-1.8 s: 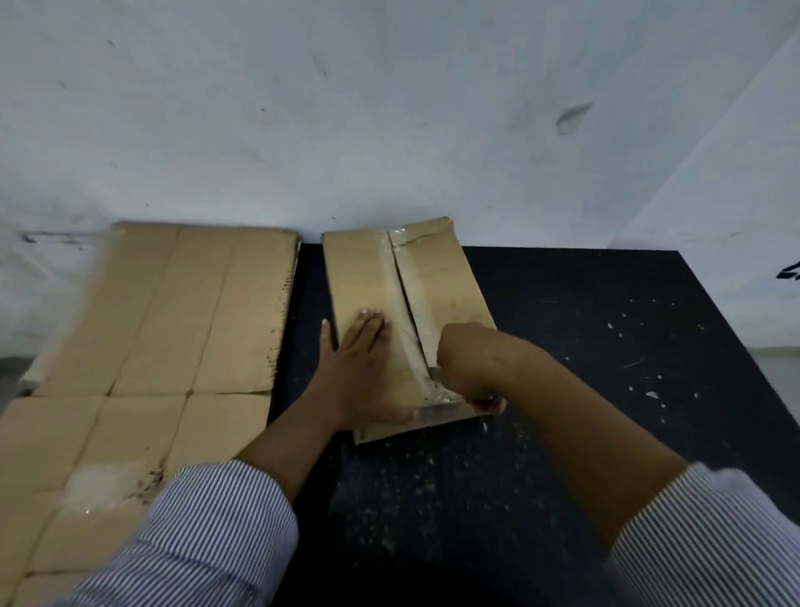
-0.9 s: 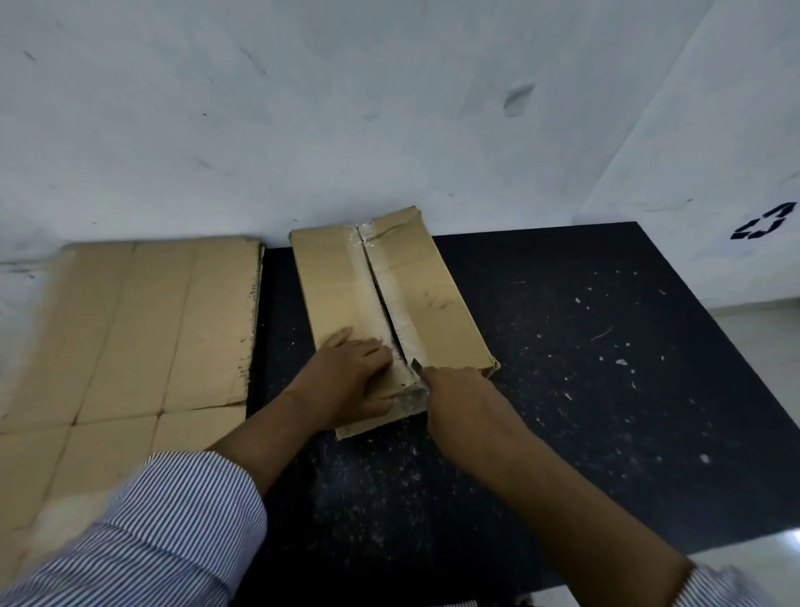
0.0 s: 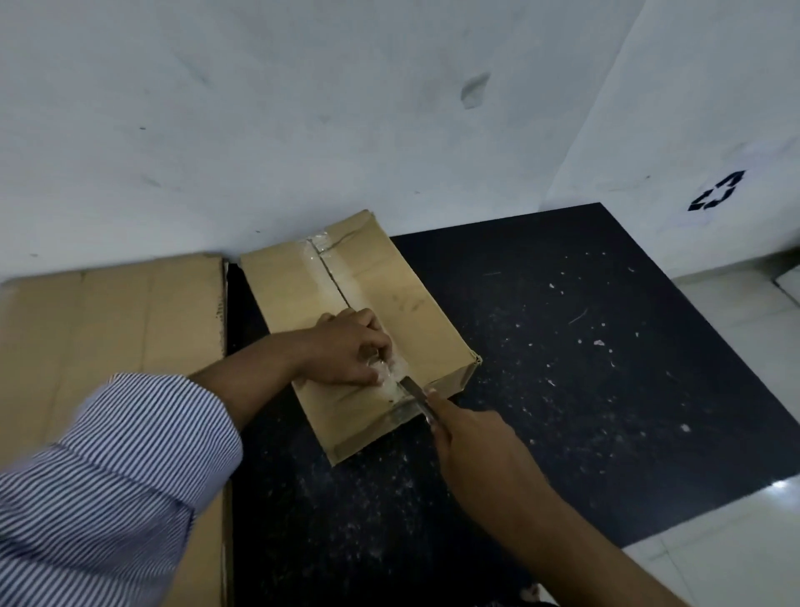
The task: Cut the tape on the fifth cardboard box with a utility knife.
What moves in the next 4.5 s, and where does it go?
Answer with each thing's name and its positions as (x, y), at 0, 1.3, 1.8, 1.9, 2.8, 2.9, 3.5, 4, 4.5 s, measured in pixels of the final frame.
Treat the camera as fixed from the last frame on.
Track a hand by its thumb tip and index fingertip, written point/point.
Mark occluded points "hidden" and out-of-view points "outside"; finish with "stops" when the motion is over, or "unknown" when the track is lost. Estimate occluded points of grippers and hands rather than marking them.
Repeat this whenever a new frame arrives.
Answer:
brown cardboard box with yellow printed inside: (359, 328) (351, 316) (350, 314) (350, 316) (354, 317) (358, 317) (362, 321) (353, 315) (344, 313)
green and grey utility knife: (426, 404) (409, 364) (417, 362) (425, 370) (418, 366) (425, 377) (437, 407) (450, 403) (457, 395)
left hand: (386, 377)/(390, 365) (381, 362)/(383, 351) (381, 359)/(382, 346) (382, 363)/(384, 349) (382, 363)/(386, 352) (384, 366)/(389, 356) (396, 392)/(396, 365) (396, 364)/(390, 345) (401, 329)/(380, 345)
right hand: (436, 422)/(422, 386) (424, 363)/(403, 335) (423, 357)/(395, 337) (432, 369)/(405, 349) (428, 368)/(403, 358) (434, 384)/(406, 373) (452, 420)/(440, 369) (446, 408)/(435, 371) (456, 396)/(449, 362)

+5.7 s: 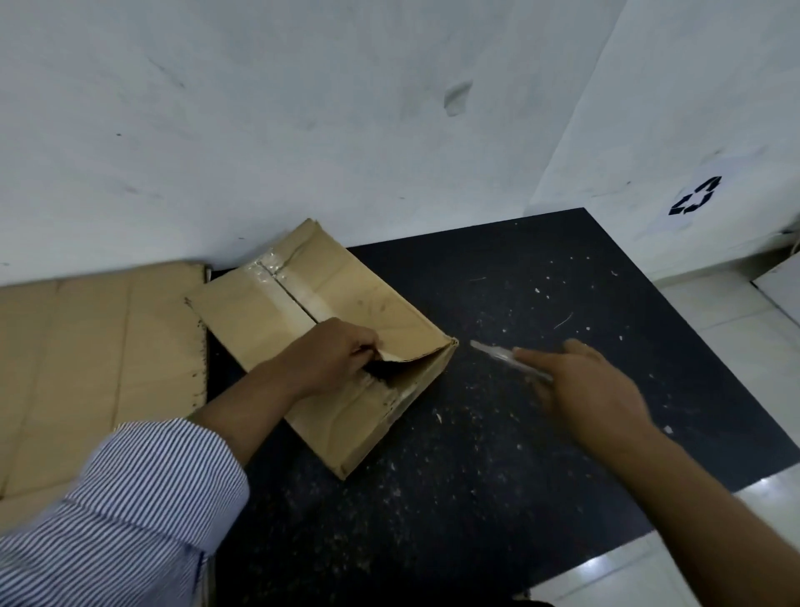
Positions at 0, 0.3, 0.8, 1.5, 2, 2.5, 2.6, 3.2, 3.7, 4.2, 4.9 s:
brown cardboard box with yellow printed inside: (325, 338) (388, 375) (369, 383) (384, 372) (364, 356) (369, 355) (376, 353) (379, 349) (382, 350) (365, 362) (374, 360)
green and grey utility knife: (528, 365) (499, 331) (450, 442) (500, 271) (512, 367) (573, 345) (567, 339) (557, 349) (562, 353) (551, 323) (554, 324)
left hand: (372, 349)/(381, 359) (417, 409)/(434, 399) (334, 407)/(331, 399) (470, 405)/(428, 327) (444, 376)/(420, 336) (432, 376)/(413, 358) (450, 361)/(424, 344) (452, 361)/(452, 356) (460, 364)/(462, 355) (434, 353)/(423, 328) (448, 335)/(443, 333)
right hand: (528, 369)/(511, 338) (488, 349)/(503, 342) (404, 423)/(415, 432) (463, 291)/(460, 293) (444, 370)/(433, 368) (503, 352)/(497, 370) (505, 350)/(505, 369) (500, 362)/(508, 387) (502, 367)/(513, 393) (505, 346)/(513, 364) (510, 343)/(477, 310)

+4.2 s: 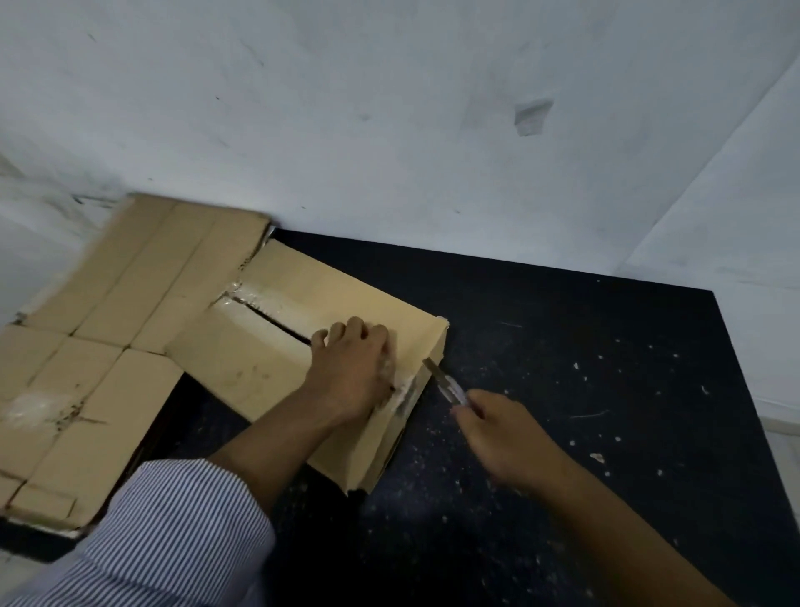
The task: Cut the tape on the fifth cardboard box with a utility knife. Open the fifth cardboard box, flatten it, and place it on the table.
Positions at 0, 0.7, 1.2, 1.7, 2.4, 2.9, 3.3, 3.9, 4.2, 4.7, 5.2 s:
brown cardboard box with yellow printed inside: (315, 354) (316, 355) (323, 367) (323, 380) (310, 388) (377, 384) (372, 377) (368, 363) (364, 361) (327, 364) (365, 375)
green and grey utility knife: (460, 400) (445, 401) (526, 431) (534, 492) stops
left hand: (389, 377)/(391, 347) (402, 365)/(406, 361) (400, 388)/(407, 382) (404, 408)/(406, 415) (373, 496)/(334, 397) (341, 473)/(335, 413) (234, 381)/(210, 343) (303, 405)/(295, 357) (291, 395)/(276, 345) (280, 394)/(311, 381) (308, 471)/(302, 465)
right hand: (455, 404)/(456, 428) (459, 404)/(443, 353) (526, 446)/(530, 404) (409, 409)/(433, 360) (380, 416)/(390, 407) (537, 427)/(532, 438) (527, 442)/(545, 414) (386, 407)/(400, 392) (355, 385)/(390, 393) (329, 382)/(356, 410) (368, 476)/(361, 455)

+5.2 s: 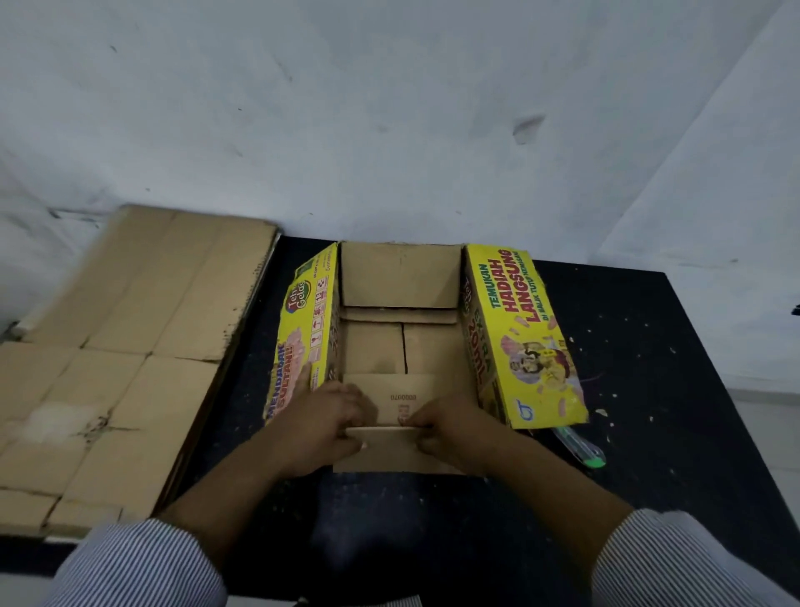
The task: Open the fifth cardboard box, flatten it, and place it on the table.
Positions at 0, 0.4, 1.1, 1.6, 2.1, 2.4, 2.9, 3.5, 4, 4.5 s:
brown cardboard box with yellow printed inside: (408, 354) (409, 369) (405, 352) (411, 348) (415, 359) (414, 359) (407, 350) (330, 330) (321, 336) (316, 329)
left hand: (369, 444)/(362, 440) (351, 331)/(339, 290) (338, 315)/(321, 272) (355, 322)/(336, 273) (334, 327)/(331, 275) (338, 321)/(329, 278) (348, 361)/(355, 341) (330, 262)/(330, 251) (353, 315)/(297, 248) (261, 220)/(291, 219)
right hand: (421, 443)/(408, 429) (397, 419)/(401, 428) (423, 290)/(421, 290) (427, 223)/(425, 210) (443, 283)/(440, 252) (518, 326)/(540, 334) (546, 288)/(536, 300) (368, 245)/(360, 258) (386, 333)/(380, 347) (379, 273)/(356, 247)

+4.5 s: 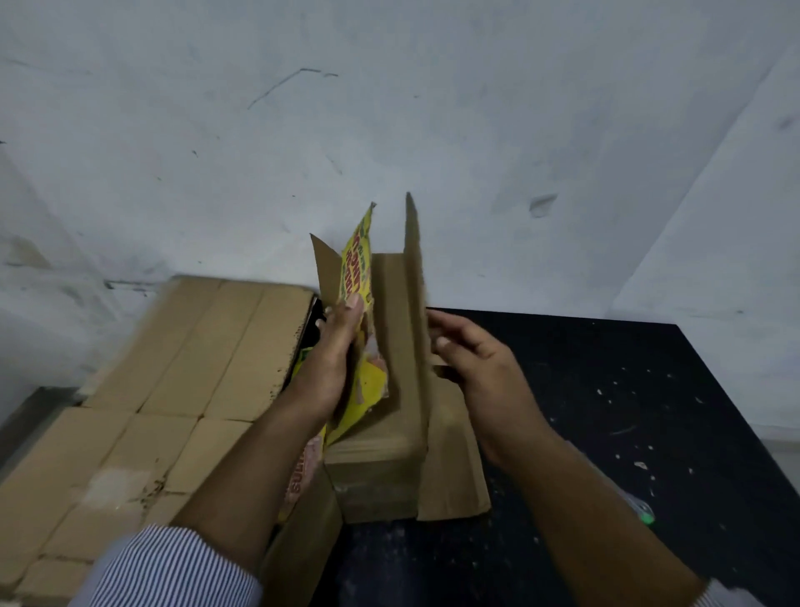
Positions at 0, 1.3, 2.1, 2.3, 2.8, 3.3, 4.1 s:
brown cardboard box with yellow printed inside: (388, 388) (398, 417) (410, 459) (407, 462) (409, 459) (408, 455) (408, 436)
left hand: (351, 297)/(354, 290) (372, 421)/(361, 405) (376, 480)/(362, 439) (377, 488)/(362, 445) (388, 494)/(360, 446) (386, 399)/(370, 364) (388, 374)/(371, 340)
right hand: (444, 337)/(423, 316) (466, 421)/(470, 422) (462, 478)/(463, 429) (432, 502)/(444, 455) (429, 471)/(447, 428) (420, 466)/(425, 423) (406, 324)/(435, 312)

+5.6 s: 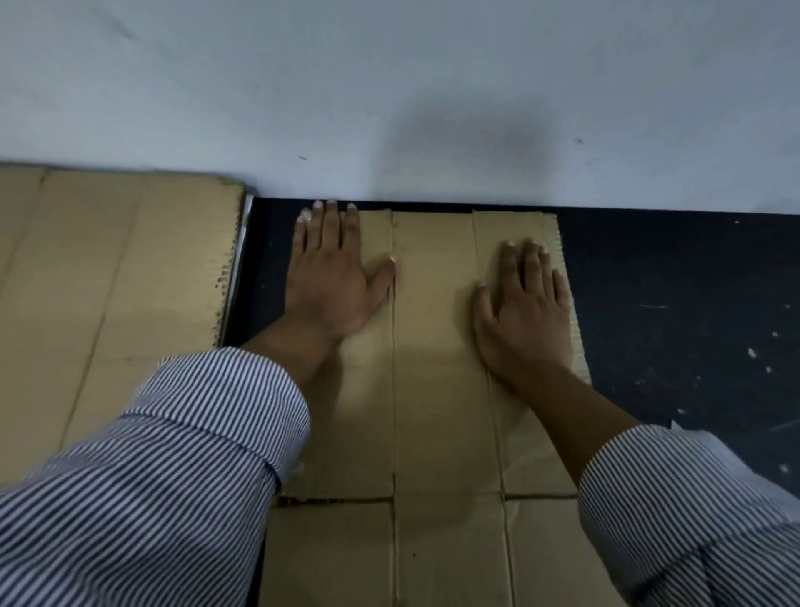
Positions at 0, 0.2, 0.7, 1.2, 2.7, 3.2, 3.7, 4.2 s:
brown cardboard box with yellow printed inside: (440, 451) (445, 453) (450, 480) (460, 502) outside outside outside outside
left hand: (388, 255)/(344, 207) (391, 321)/(353, 265) (396, 473)/(359, 398) (399, 474)/(361, 400) outside outside outside outside
right hand: (484, 285)/(517, 242) (484, 283)/(514, 239) (480, 373)/(508, 316) outside/(559, 560) outside/(713, 547) (198, 586)/(175, 490) (124, 513)/(126, 421) (122, 515)/(195, 447)

